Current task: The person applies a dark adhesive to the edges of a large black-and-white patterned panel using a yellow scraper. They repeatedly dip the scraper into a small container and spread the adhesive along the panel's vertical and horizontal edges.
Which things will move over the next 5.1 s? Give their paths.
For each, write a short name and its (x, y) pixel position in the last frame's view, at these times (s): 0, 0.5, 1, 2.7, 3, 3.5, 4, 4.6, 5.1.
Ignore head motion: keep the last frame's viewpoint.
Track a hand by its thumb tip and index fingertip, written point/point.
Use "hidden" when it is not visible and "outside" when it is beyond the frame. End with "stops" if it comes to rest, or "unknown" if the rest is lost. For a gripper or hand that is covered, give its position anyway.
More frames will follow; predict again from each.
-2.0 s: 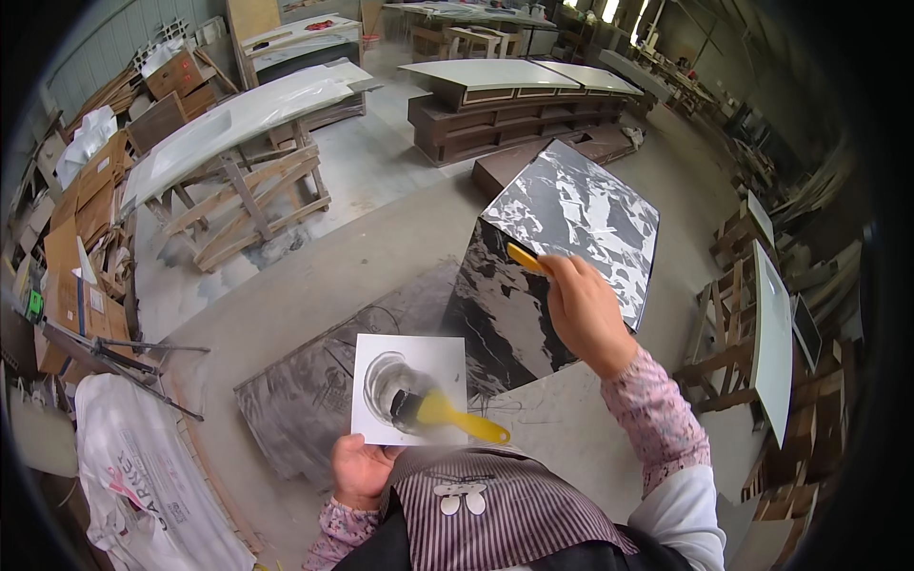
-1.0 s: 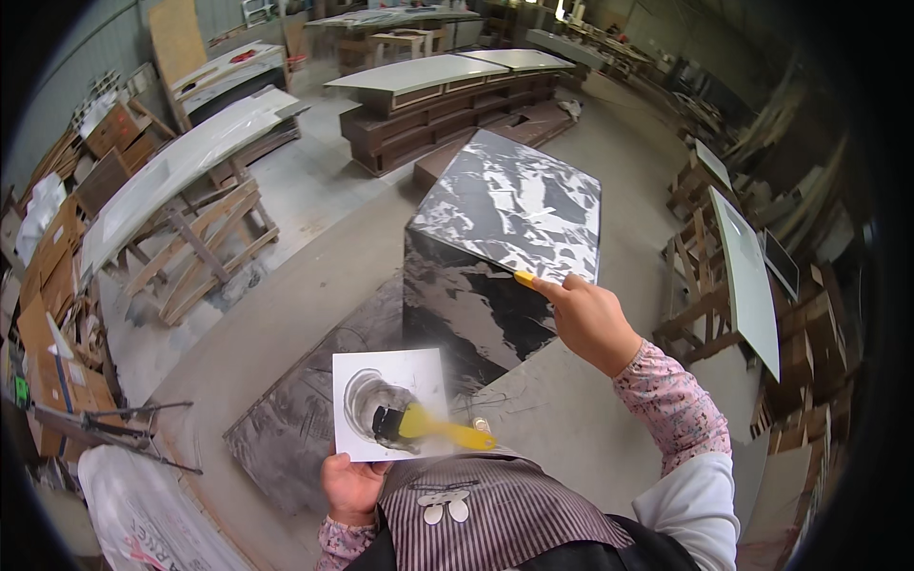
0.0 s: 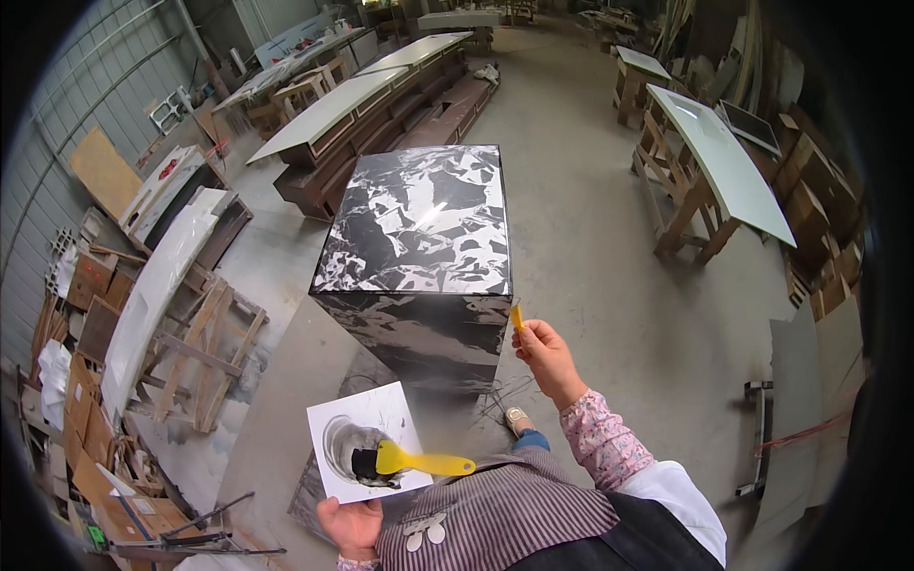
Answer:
white square mixing board: (367, 443) (367, 447) hidden (380, 439) (397, 428) (397, 429) (400, 438) (475, 468) (490, 459)
yellow wide-blade scraper: (417, 461) (416, 465) hidden (428, 464) (451, 445) (440, 446) (472, 432) (548, 363) (502, 337)
slim yellow utility knife: (517, 321) (530, 303) (526, 294) (508, 336) (507, 431) (482, 463) (505, 426) (569, 350) (523, 333)
right hand: (524, 329)/(517, 330) (552, 315)/(550, 305) (551, 303)/(550, 296) (515, 347)/(512, 348) (499, 447)/(508, 425) (480, 464)/(453, 445) (501, 438)/(478, 427) (557, 369)/(549, 365) (514, 343)/(510, 341)

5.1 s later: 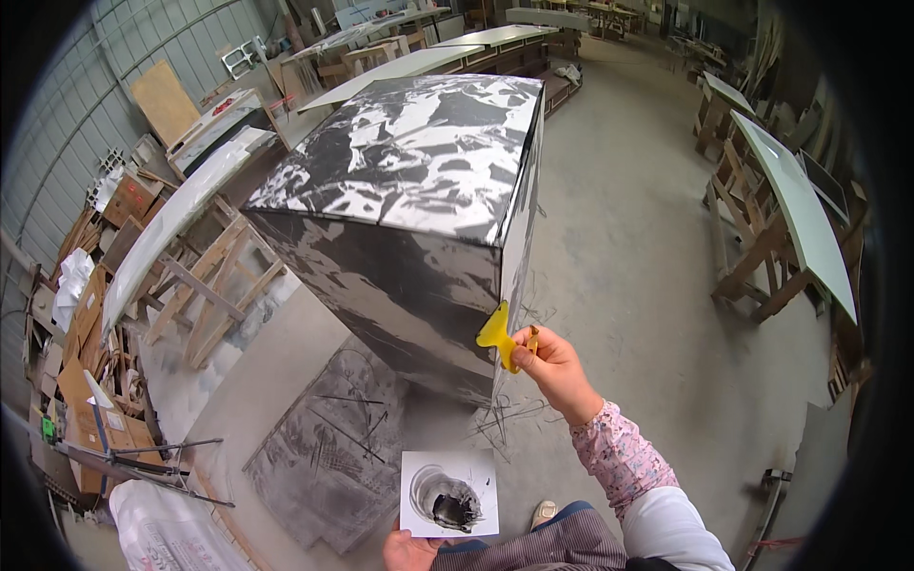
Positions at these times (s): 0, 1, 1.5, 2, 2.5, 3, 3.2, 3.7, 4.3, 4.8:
white square mixing board: (448, 494) (449, 440) (445, 439) (449, 443) (449, 445) (447, 445) (447, 445) (445, 444) (442, 436) (442, 434)
yellow wide-blade scraper: (501, 340) (498, 343) (495, 430) (467, 450) (500, 377) (506, 377) (503, 381) (501, 417) (471, 445) (470, 442)
slim yellow utility knife: (533, 341) (518, 346) (518, 429) (478, 449) (516, 384) (517, 382) (515, 386) (518, 421) (520, 373) (515, 317)
left hand: (401, 535)/(417, 514) (422, 469)/(427, 447) (424, 471)/(428, 450) (437, 473)/(433, 450) (430, 473)/(429, 454) (427, 474)/(428, 455) (427, 473)/(429, 454) (423, 473)/(426, 454) (418, 465)/(425, 448) (420, 459)/(427, 450)
right hand: (516, 353)/(512, 349) (508, 353)/(507, 350) (510, 432)/(507, 429) (479, 453)/(480, 447) (505, 389)/(503, 385) (511, 383)/(510, 381) (509, 388)/(509, 386) (510, 424)/(509, 422) (523, 390)/(521, 377) (520, 332)/(524, 312)

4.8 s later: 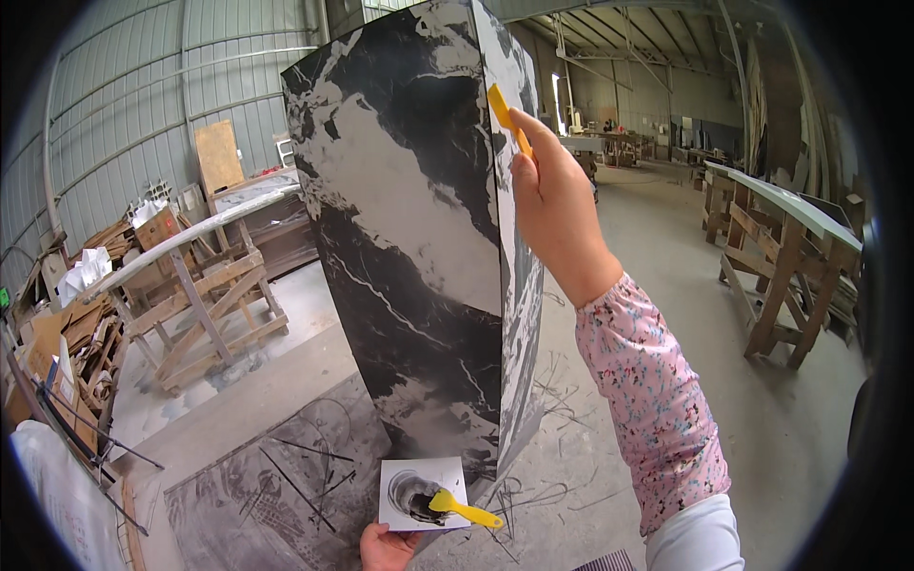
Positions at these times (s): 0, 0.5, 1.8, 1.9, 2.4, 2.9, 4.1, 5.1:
white square mixing board: (423, 494) (425, 492) (421, 498) (420, 499) (419, 501) (423, 503) (430, 513) (427, 518)
yellow wide-blade scraper: (463, 510) (463, 509) (461, 517) (460, 518) (460, 522) (464, 522) (520, 481) (519, 479)
slim yellow utility knife: (508, 120) (486, 74) (501, 383) (501, 394) (498, 438) (523, 500) (543, 472) (532, 475)
left hand: (384, 525)/(396, 514) (384, 525)/(397, 509) (374, 531)/(390, 510) (373, 532)/(389, 510) (372, 534)/(388, 511) (380, 536)/(394, 512) (397, 543)/(401, 518) (390, 544)/(397, 524)
right hand: (522, 157)/(518, 112) (500, 109)/(497, 72) (508, 411)/(507, 378) (508, 421)/(507, 389) (504, 458)/(503, 435) (521, 511)/(517, 512) (536, 492)/(526, 485) (526, 479)/(523, 476)

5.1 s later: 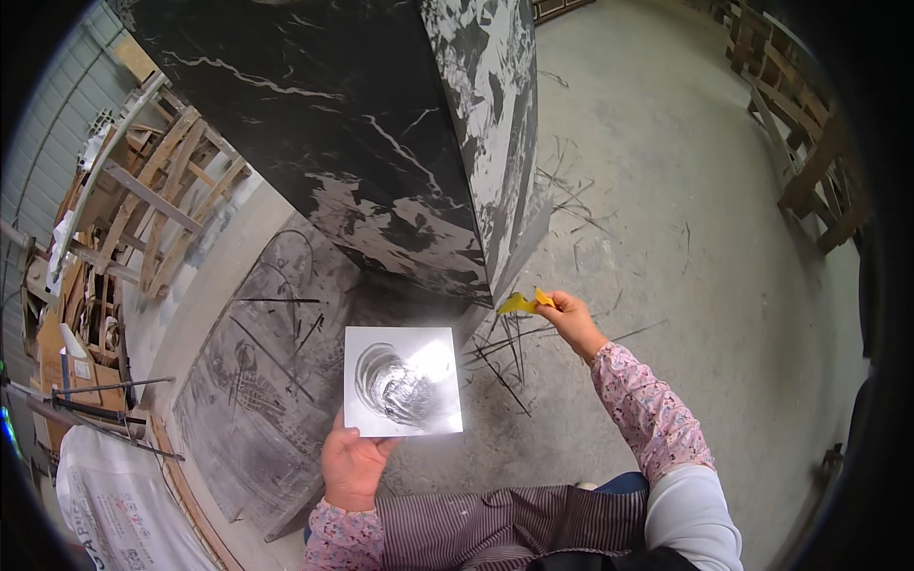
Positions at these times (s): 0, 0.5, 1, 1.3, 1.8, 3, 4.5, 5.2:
white square mixing board: (401, 381) (404, 381) (398, 381) (387, 379) (383, 382) (366, 389) (378, 365) (427, 389)
yellow wide-blade scraper: (527, 304) (532, 299) (461, 393) (450, 392) (442, 397) (426, 402) (468, 389) (479, 412)
slim yellow utility knife: (544, 298) (549, 299) (487, 347) (509, 298) (484, 269) (496, 314) (496, 361) (511, 373)
left hand: (354, 430)/(365, 392) (356, 430)/(368, 392) (345, 429)/(361, 395) (333, 430)/(351, 394) (330, 434)/(346, 396) (318, 438)/(331, 402) (352, 432)/(350, 383) (381, 439)/(390, 397)
right hand: (536, 305)/(532, 300) (547, 308)/(546, 304) (504, 363)/(496, 372) (516, 318)/(505, 315) (490, 284)/(485, 281) (497, 319)/(497, 322) (492, 383)/(475, 385) (506, 401)/(488, 405)

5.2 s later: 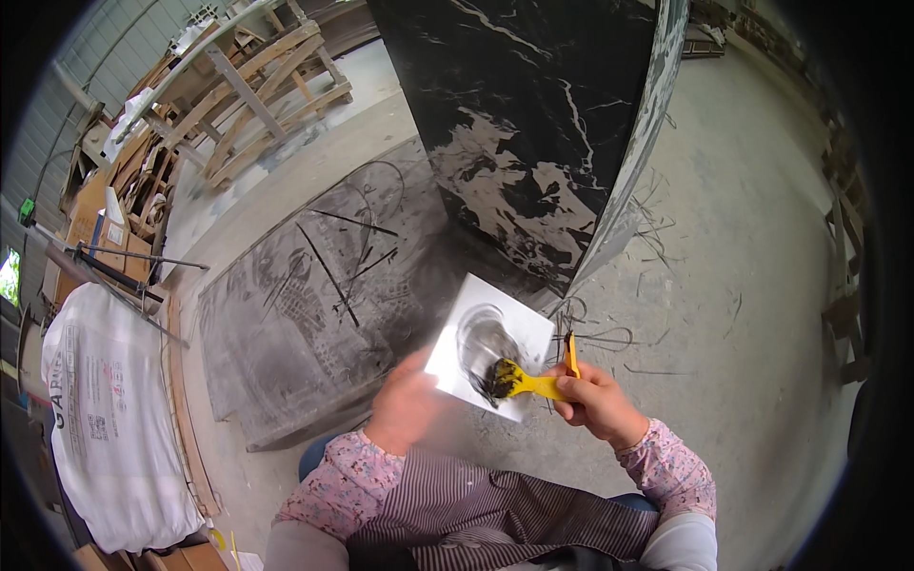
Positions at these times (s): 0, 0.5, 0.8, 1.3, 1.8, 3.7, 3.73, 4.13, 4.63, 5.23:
white square mixing board: (490, 347) (492, 336) (498, 351) (482, 332) (487, 338) hidden hidden hidden outside outside
yellow wide-blade scraper: (531, 384) (528, 384) (537, 367) (522, 378) (527, 381) hidden hidden hidden hidden outside
slim yellow utility knife: (573, 357) (564, 360) (578, 362) (540, 408) (557, 400) hidden hidden hidden hidden outside
left hand: (430, 380)/(448, 344) (452, 387)/(458, 338) (446, 376)/(463, 344) (432, 368)/(446, 331) (440, 378)/(451, 340) unknown
right hand: (560, 381)/(540, 380) (552, 382)/(538, 383) (557, 383)/(542, 367) (541, 415)/(531, 382) (552, 406)/(541, 380) unknown

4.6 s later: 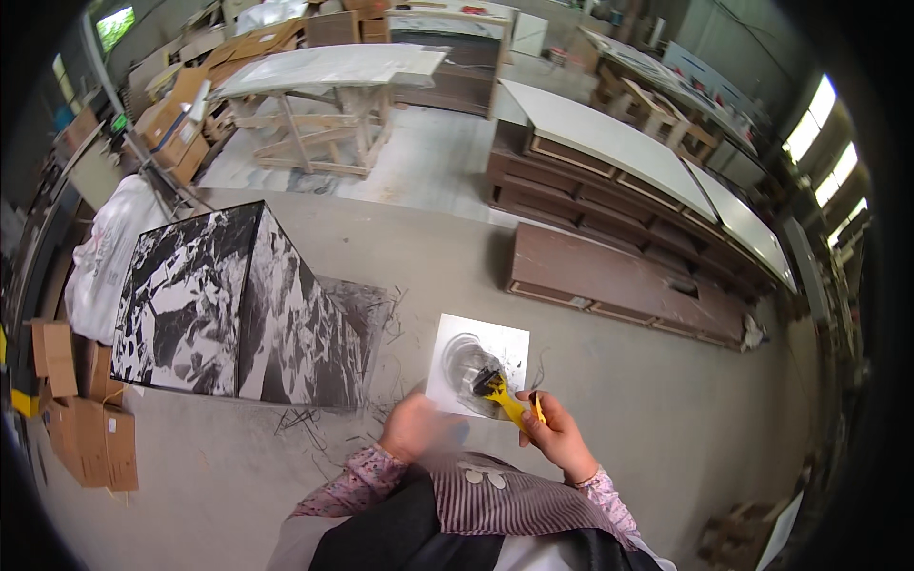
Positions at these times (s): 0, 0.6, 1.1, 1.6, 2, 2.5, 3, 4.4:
white square mixing board: (478, 367) (468, 201) (391, 133) (268, 171) (220, 214) (242, 225) (290, 263) (304, 288)
yellow wide-blade scraper: (507, 403) (500, 219) (417, 130) (278, 143) (226, 191) (231, 209) (276, 249) (291, 285)
slim yellow utility knife: (538, 410) (526, 200) (361, 152) (236, 181) (216, 243) (267, 262) (309, 277) (323, 287)
left hand: (438, 398)/(453, 386) (435, 224)/(452, 214) (372, 153)/(369, 154) (258, 179)/(259, 177) (241, 215)/(237, 226) (267, 202)/(262, 220) (311, 242)/(306, 257) (317, 265)/(317, 280)
right hand: (526, 414)/(519, 400) (524, 193)/(514, 200) (382, 147)/(373, 158) (280, 159)/(277, 170) (204, 225)/(205, 231) (180, 276)/(171, 292) (225, 313)/(222, 336) (283, 285)/(289, 287)

